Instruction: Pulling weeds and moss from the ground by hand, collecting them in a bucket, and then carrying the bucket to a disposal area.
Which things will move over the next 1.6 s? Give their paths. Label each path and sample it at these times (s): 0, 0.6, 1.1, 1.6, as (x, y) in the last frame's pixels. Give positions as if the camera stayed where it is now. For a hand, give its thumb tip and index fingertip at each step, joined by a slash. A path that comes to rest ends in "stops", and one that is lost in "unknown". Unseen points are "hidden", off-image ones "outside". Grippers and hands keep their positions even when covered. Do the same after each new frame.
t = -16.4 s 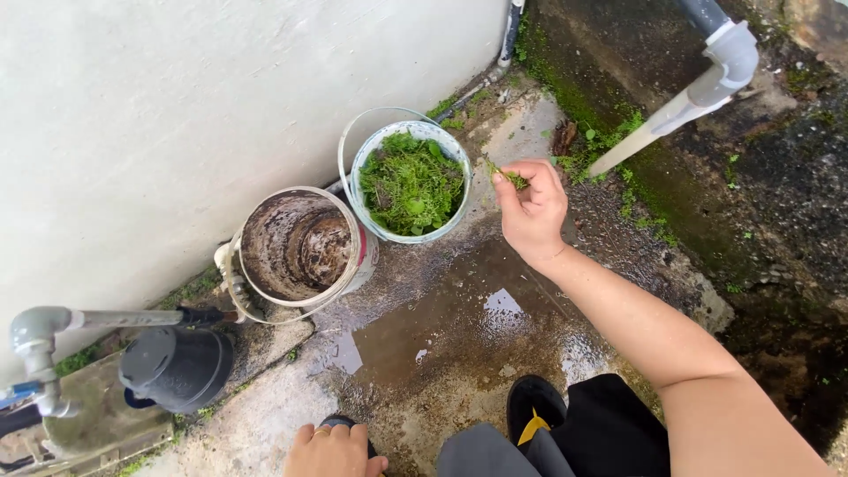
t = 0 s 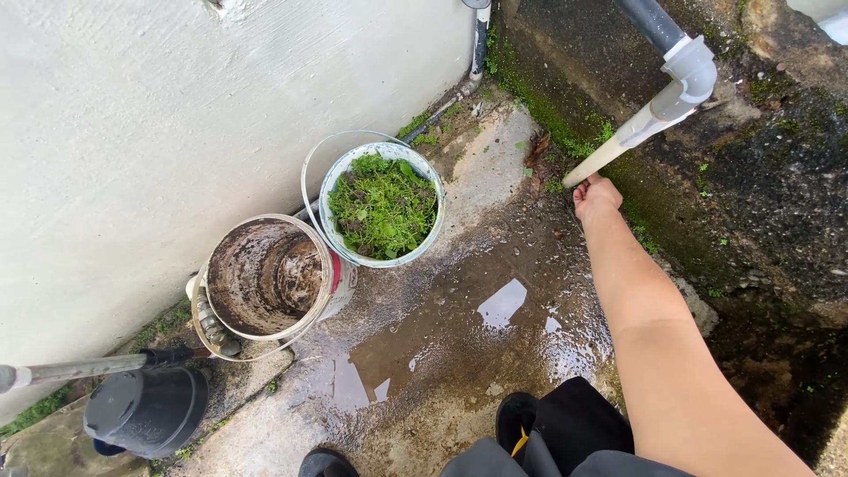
small leafy weed sprigs: (578, 191) (582, 196) (565, 225) hidden
right hand: (591, 171)/(588, 179) (593, 187)/(591, 188) (571, 230)/(567, 230) (420, 229)/(395, 193)

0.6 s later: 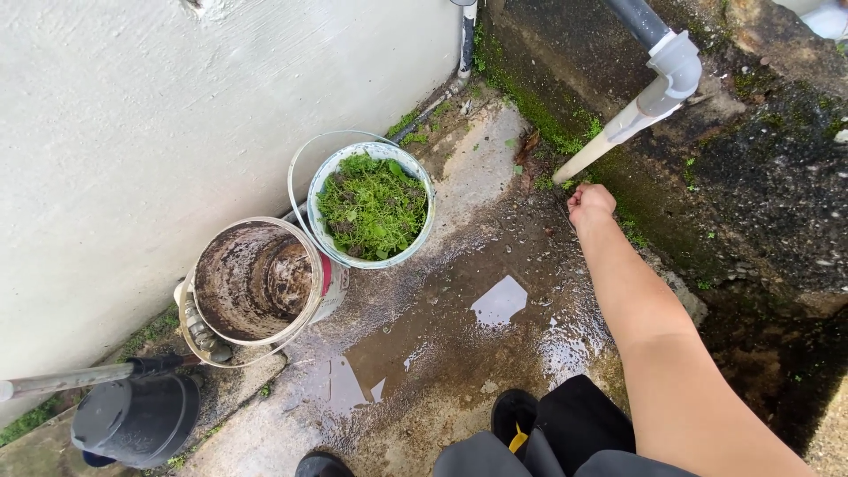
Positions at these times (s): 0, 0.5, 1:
small leafy weed sprigs: (572, 195) (555, 224) hidden
right hand: (583, 185)/(581, 186) (561, 229)/(558, 229) (411, 231)/(386, 195)

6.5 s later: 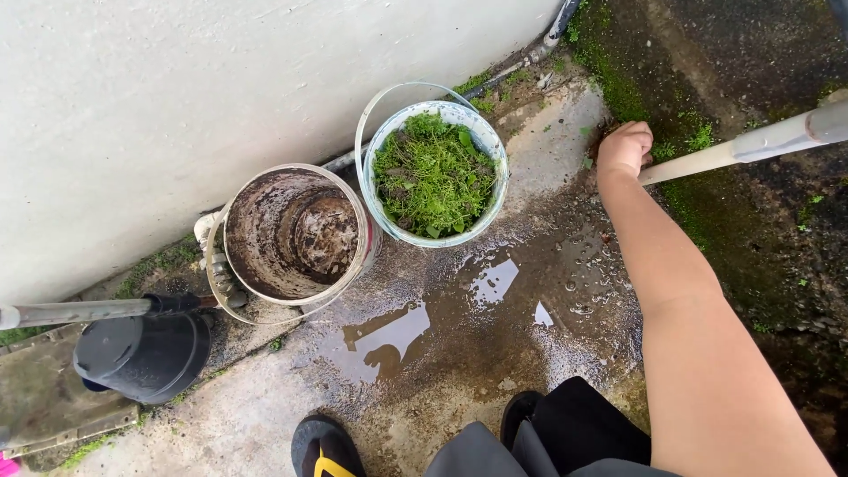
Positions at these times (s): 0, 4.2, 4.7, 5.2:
pinch of weeds and moss: hidden (651, 271) (637, 235) (645, 228)
right hand: (655, 158)/(637, 153) (648, 271)/(650, 267) (639, 224)/(654, 233) (652, 230)/(650, 233)

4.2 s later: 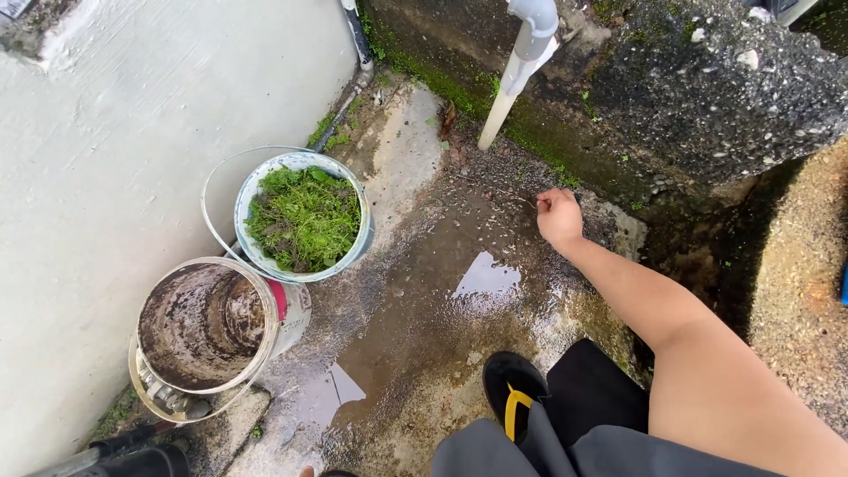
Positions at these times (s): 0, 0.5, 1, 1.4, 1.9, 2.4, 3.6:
pinch of weeds and moss: (543, 203) (517, 179) (520, 171) (510, 175) (498, 179) (307, 232) hidden
right hand: (541, 203)/(541, 200) (513, 170)/(528, 171) (524, 170)/(526, 173) (511, 162)/(532, 179) (493, 178)/(500, 190) (330, 256)/(302, 236) (284, 235)/(270, 226)

